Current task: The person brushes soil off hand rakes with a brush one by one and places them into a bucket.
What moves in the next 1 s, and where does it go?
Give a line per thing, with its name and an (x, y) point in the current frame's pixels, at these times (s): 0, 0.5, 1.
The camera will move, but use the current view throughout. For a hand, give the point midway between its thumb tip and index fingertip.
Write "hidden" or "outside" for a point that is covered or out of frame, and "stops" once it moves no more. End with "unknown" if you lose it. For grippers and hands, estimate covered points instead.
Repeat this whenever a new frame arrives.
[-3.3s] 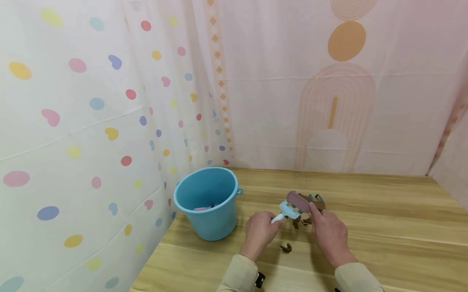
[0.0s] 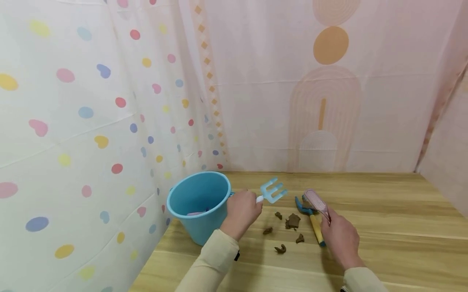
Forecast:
light blue hand rake with white handle: (264, 196) (259, 179) (237, 163)
pink brush: (318, 205) (325, 206) (328, 207)
left hand: (247, 204) (236, 185) (218, 167)
right hand: (314, 211) (320, 212) (323, 213)

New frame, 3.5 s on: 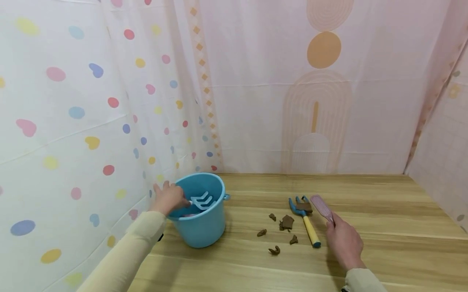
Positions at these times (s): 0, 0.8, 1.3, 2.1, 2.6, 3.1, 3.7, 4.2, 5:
pink brush: hidden (324, 210) (325, 209) (326, 209) (328, 209) (330, 207) (338, 205) stops

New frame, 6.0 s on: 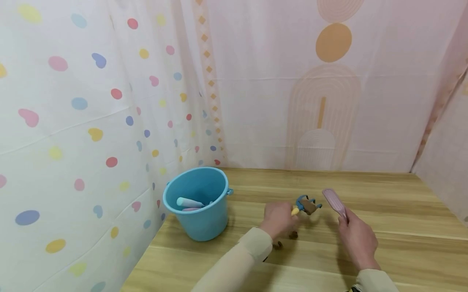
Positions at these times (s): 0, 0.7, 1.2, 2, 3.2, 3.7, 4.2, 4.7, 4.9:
pink brush: (336, 204) (316, 202) (297, 207) (294, 208) (290, 202) (293, 205) (303, 197) (294, 204) (296, 203)
dark blue hand rake with yellow handle: (296, 211) (273, 217) (272, 219) (274, 221) (275, 216) (281, 219) stops
left hand: (280, 218) (259, 223) (257, 225) (260, 226) (260, 223) (265, 225) stops
right hand: (331, 211) (311, 206) (293, 209) (290, 210) (285, 203) (287, 205) (295, 201) (289, 205) (291, 204)

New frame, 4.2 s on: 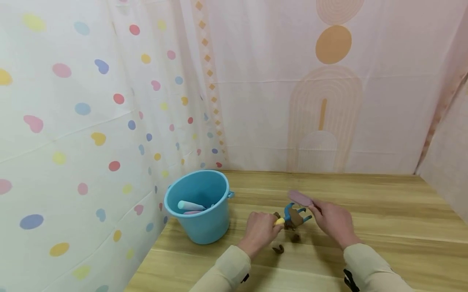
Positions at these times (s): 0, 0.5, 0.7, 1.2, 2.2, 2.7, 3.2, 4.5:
pink brush: (304, 200) (295, 207) (297, 206) (306, 199) (301, 203) (305, 197) (302, 204) (304, 202)

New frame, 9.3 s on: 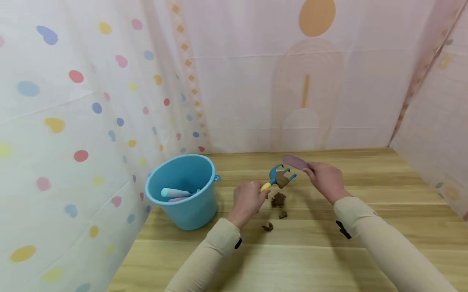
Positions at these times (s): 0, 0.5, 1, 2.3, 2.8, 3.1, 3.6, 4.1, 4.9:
pink brush: (299, 164) (291, 172) (292, 171) (286, 181) (304, 175) (304, 172) (282, 179) stops
right hand: (291, 168) (284, 177) (288, 177) (279, 180) (294, 177) (295, 174) (276, 179) (279, 180) (279, 180)

